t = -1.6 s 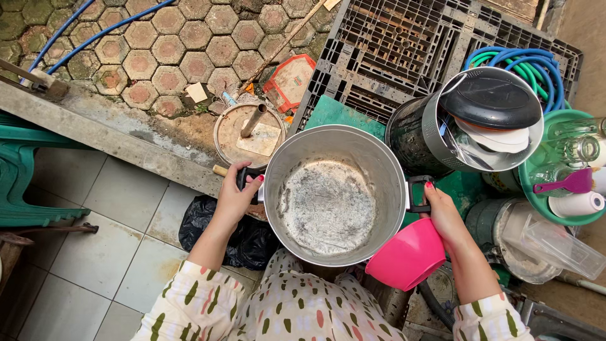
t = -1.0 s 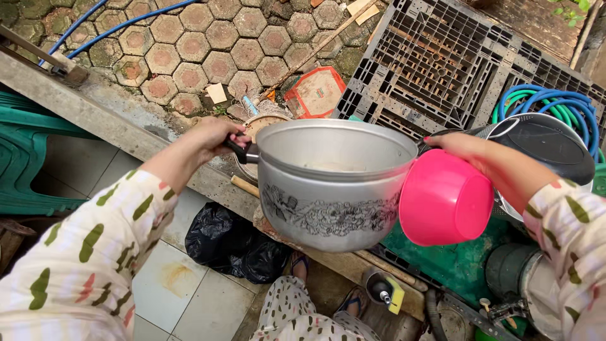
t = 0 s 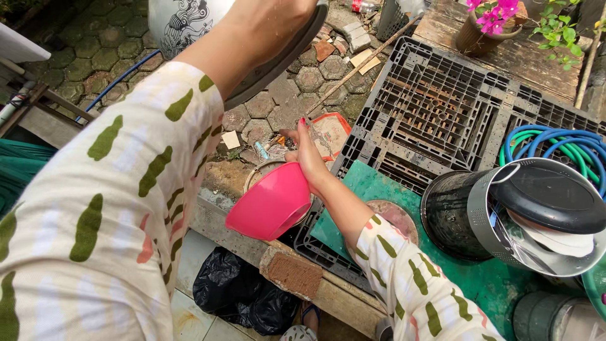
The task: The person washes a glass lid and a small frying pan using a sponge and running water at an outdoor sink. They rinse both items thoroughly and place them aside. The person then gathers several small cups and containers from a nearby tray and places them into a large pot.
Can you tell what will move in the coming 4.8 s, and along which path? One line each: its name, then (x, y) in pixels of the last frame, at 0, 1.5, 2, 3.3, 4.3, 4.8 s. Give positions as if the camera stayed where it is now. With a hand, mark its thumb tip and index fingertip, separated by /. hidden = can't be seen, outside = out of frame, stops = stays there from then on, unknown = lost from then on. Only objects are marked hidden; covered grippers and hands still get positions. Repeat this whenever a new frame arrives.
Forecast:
large aluminium pot with black handles: (223, 38) (383, 180) (408, 252) (369, 247) (363, 204) (378, 195)
pink plastic bowl: (270, 202) (402, 315) (384, 303) (425, 296) (382, 332) (362, 329)
left hand: (290, 18)/(295, 5) (333, 242)/(340, 245) (359, 264)/(358, 256) (325, 265)/(304, 250) (548, 247)/(517, 199) outside/(602, 215)
right hand: (303, 121)/(279, 132) (387, 216)/(405, 233) (394, 246)/(401, 262) (383, 303)/(383, 299) (376, 280)/(366, 271) (363, 269)/(354, 258)

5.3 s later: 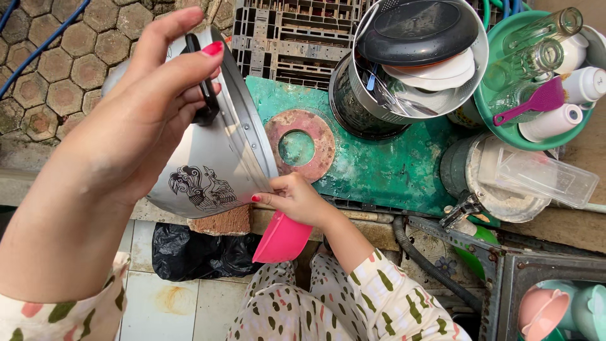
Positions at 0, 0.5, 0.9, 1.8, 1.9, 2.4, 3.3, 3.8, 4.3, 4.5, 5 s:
large aluminium pot with black handles: (199, 142) (282, 158) (307, 152) (302, 160) stops
pink plastic bowl: (284, 237) (328, 221) (344, 211) (311, 175) (302, 176) (284, 169) (298, 170) (298, 170) (287, 170) stops
clear glass mug: (532, 61) (532, 61) (532, 61) (532, 61) (532, 61) (532, 61) (532, 61) (560, 57) (316, 143) (289, 139) (283, 140)
left hand: (203, 68)/(200, 19) (214, 157)/(214, 147) (232, 158)/(232, 149) (235, 163)/(227, 154) (237, 179)/(225, 170) (257, 190)/(250, 180) (317, 211)/(310, 200) (306, 209)/(299, 199) (303, 193)/(297, 175) (301, 202)/(297, 185) (299, 200)/(295, 186)
right hand: (254, 201)/(268, 201) (276, 220)/(279, 218) (303, 214)/(301, 213) (332, 137)/(326, 146) (327, 146)/(321, 153) (298, 180)/(298, 160) (499, 71)/(549, 48) (535, 73)/(562, 53) (309, 158)/(328, 127) (280, 151)/(291, 125) (279, 156)/(285, 123)

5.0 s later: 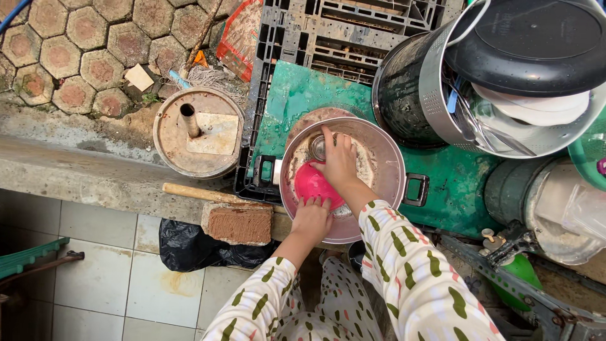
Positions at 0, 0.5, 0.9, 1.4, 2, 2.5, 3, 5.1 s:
pink plastic bowl: (317, 185) (330, 185) (330, 185) (330, 185) (325, 185) (324, 183) (324, 183) (317, 184)
clear glass mug: outside outside outside outside (488, 212) (365, 167) (363, 157) (363, 158)
left hand: (330, 217)/(326, 200) (328, 212)/(327, 198) (328, 206)/(331, 189) (330, 204)/(332, 189) (333, 214)/(338, 194) (328, 217)/(333, 195) (328, 215)/(331, 194) (344, 225)/(348, 211)
right hand: (313, 166)/(325, 128) outside outside outside (499, 239)/(524, 195) (360, 180)/(370, 151) (351, 171)/(366, 146) outside

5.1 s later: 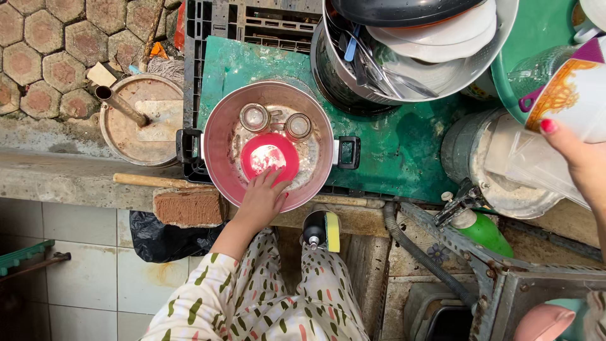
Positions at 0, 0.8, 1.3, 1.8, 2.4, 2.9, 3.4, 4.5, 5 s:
white teacup with gold pattern: (575, 95) (261, 163) (255, 162) (277, 157) (277, 155) (264, 160) stops
white tumbler: (590, 101) (590, 101) (590, 101) (590, 101) (604, 105) (535, 146) (295, 165) (306, 157) (306, 157)
purple rice paddle: (532, 99) (532, 99) (532, 99) (532, 99) (532, 99) (532, 99) (532, 99) (532, 99) (576, 73)
left hand: (284, 196)/(288, 182) (248, 200)/(246, 186) (253, 186)/(255, 160) (331, 196)/(335, 177) (297, 176)/(296, 160) (287, 191)/(295, 182) (292, 162)/(306, 153) (294, 189)/(298, 174) (308, 189)/(308, 175)
right hand: (535, 138)/outside (264, 183)/(267, 147) (270, 182)/(271, 151) (586, 117)/outside (584, 110)/outside (498, 174)/(544, 145) (293, 182)/(312, 149) (335, 161)/(341, 143) (527, 87)/(564, 94)

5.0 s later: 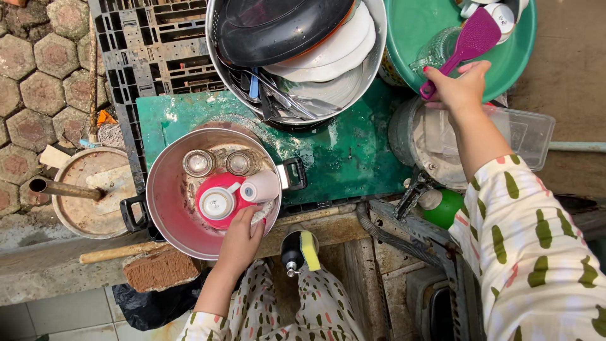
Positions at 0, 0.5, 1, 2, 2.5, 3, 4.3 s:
purple rice paddle: (466, 47) (448, 107) (243, 146) (259, 154) stops
textured glass jar: (438, 52) (438, 52) (438, 52) (335, 118) (256, 169) (159, 194) (184, 163)
left hand: (261, 221)/(259, 206) (231, 230)/(230, 215) (234, 217)/(232, 206) (221, 244)/(217, 233) (167, 247)/(144, 234) (167, 236)/(141, 219) (173, 237)/(144, 219)
right hand: (432, 69)/(465, 67) (411, 143)/(415, 137) (271, 170)/(265, 161) unknown

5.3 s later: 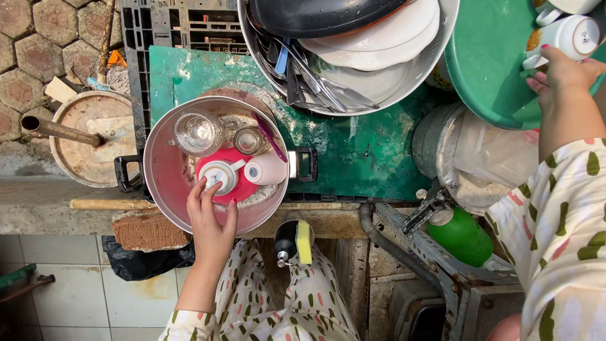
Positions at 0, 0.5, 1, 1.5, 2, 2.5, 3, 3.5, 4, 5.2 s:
white teacup with gold pattern: (566, 40) (456, 86) (350, 132) (247, 175) (228, 174) (214, 186) stops
white saucer: hidden hidden hidden hidden hidden (554, 40) outside hidden hidden (234, 217)
left hand: (234, 204)/(219, 184) (233, 197)/(206, 160) (195, 222)/(182, 197) (181, 191)/(187, 168) (225, 200)/(195, 167) (224, 210)/(192, 172) (236, 207)/(214, 183) (229, 202)/(212, 182) (195, 220)/(182, 204) (239, 224)/(240, 209)

